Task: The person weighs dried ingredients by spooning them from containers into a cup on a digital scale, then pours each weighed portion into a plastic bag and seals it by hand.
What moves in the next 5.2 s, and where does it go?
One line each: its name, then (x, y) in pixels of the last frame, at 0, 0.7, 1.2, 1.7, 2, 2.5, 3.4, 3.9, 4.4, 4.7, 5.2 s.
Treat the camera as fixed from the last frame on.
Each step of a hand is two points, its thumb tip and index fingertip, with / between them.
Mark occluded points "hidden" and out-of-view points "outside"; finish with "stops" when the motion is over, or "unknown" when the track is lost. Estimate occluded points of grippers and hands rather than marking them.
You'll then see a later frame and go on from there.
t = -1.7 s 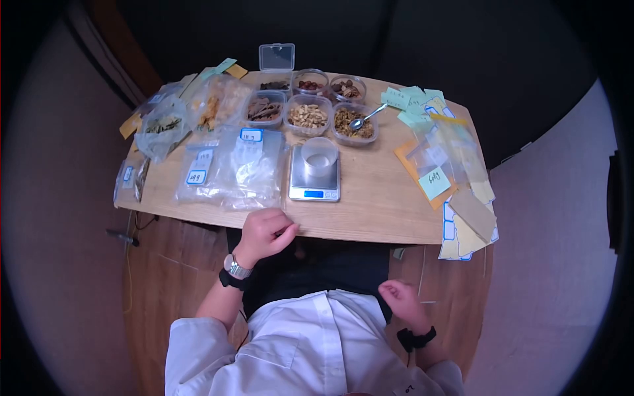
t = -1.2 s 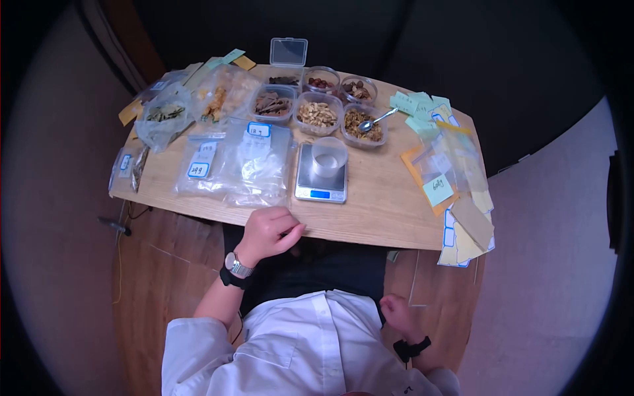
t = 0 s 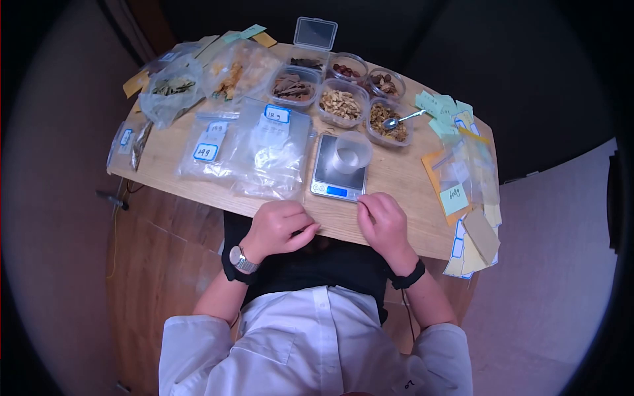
small metal spoon: (404, 118) (404, 118) (404, 118) (404, 118) (404, 118) (404, 118) (404, 118) (404, 118) (405, 117) (403, 115) (373, 85)
left hand: (315, 226)/(307, 226) (315, 227)/(307, 227) (313, 226)/(307, 226) (313, 225)/(309, 224) (304, 220)/(292, 219) (337, 100)/(332, 99) (314, 91)/(316, 97) (320, 95)/(318, 99) (320, 94)/(320, 98) (321, 100)/(319, 104) (327, 107)/(324, 108)
right hand: (364, 206)/(364, 200) (380, 298)/(381, 294) (387, 311)/(384, 316) (384, 316)/(384, 305) (402, 284)/(397, 274) (380, 198)/(378, 194) (366, 200)/(364, 195) (427, 127)/(436, 113) (419, 108)/(421, 107) (413, 105)/(412, 110) (387, 79)/(385, 80)

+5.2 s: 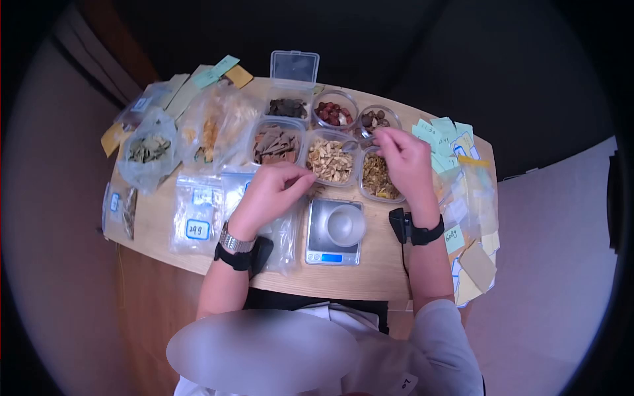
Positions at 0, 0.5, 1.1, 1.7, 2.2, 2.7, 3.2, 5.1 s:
small metal spoon: (365, 141) (362, 148) (360, 149) (375, 189) (359, 154) (350, 158) (364, 148) (350, 155)
right hand: (381, 136)/(378, 134) (370, 141)/(371, 147) (375, 137)/(371, 148) (395, 163)/(393, 172) (374, 147)/(375, 149) (363, 148)/(360, 157) (378, 137)/(374, 148) (364, 148)/(364, 149)

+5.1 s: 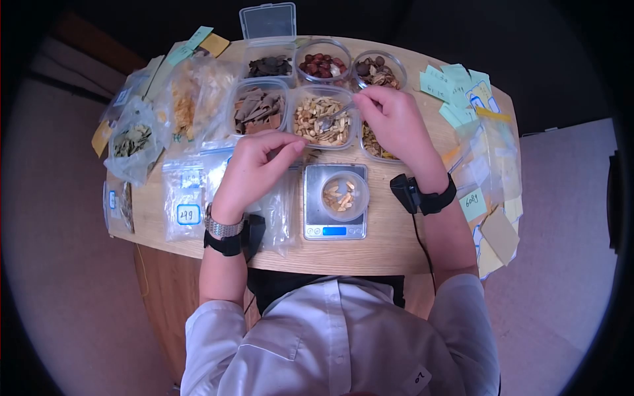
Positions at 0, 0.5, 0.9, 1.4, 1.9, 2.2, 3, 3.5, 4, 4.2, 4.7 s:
small metal spoon: (345, 110) (349, 112) (345, 110) (380, 131) (368, 103) (347, 115) (375, 106) (371, 106) (347, 110) (348, 110) (356, 102)
right hand: (360, 100)/(361, 103) (360, 100)/(361, 113) (360, 97)/(359, 111) (397, 109)/(396, 123) (381, 98)/(387, 99) (357, 110)/(358, 114) (392, 89)/(388, 102) (393, 99)/(393, 98) (357, 105)/(358, 111) (361, 98)/(361, 108) (373, 89)/(369, 101)

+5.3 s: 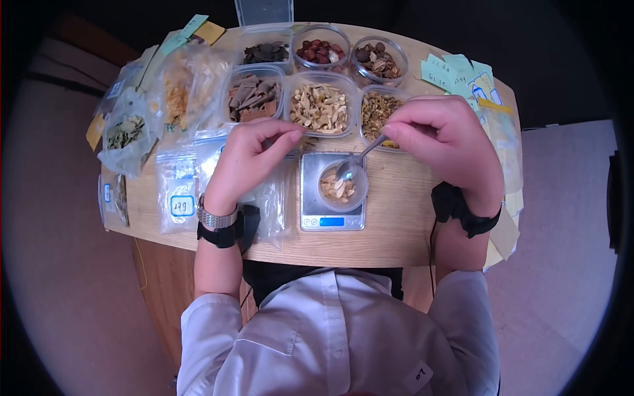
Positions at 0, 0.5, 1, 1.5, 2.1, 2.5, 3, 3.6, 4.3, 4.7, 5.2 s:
small metal spoon: (371, 148) (345, 99) (343, 101) (364, 84) (378, 132) (353, 99) (348, 97) (374, 141) (344, 102) (348, 99) (377, 89)
right hand: (390, 129)/(395, 132) (357, 92)/(360, 90) (355, 90)/(354, 96) (379, 73)/(374, 83) (401, 119)/(402, 116) (366, 92)/(367, 92) (360, 84)/(360, 95) (393, 112)/(395, 122) (356, 95)/(358, 98) (360, 85)/(360, 96) (396, 74)/(389, 86)

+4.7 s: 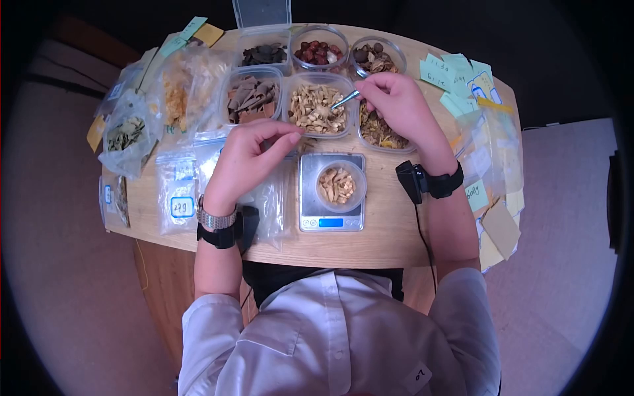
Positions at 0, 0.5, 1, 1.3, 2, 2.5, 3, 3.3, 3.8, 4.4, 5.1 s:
small metal spoon: (346, 99) (374, 89) (371, 92) (340, 104) (359, 90) (375, 119) (332, 104) (342, 98) (361, 88) (369, 96) (342, 97)
right hand: (358, 85)/(358, 96) (393, 73)/(386, 86) (392, 92)/(392, 89) (351, 100)/(355, 102) (378, 75)/(373, 87) (401, 107)/(400, 106) (344, 99)/(348, 103) (355, 86)/(355, 95) (379, 73)/(374, 84) (393, 94)/(395, 92) (355, 86)/(353, 97)

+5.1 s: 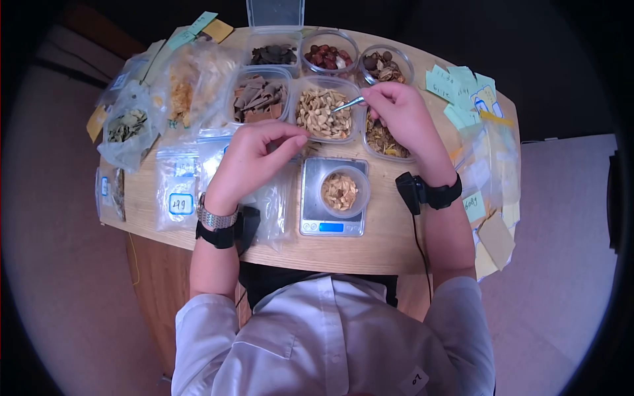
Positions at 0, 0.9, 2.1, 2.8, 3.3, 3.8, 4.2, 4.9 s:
small metal spoon: (350, 103) (383, 127) (375, 96) (359, 97) (353, 99) (377, 101) (379, 115) (348, 106)
right hand: (364, 93)/(361, 103) (406, 122)/(407, 123) (395, 83)/(388, 95) (374, 94)/(376, 94) (367, 89)/(365, 100) (400, 87)/(392, 98) (407, 109)/(406, 109) (361, 100)/(362, 106)

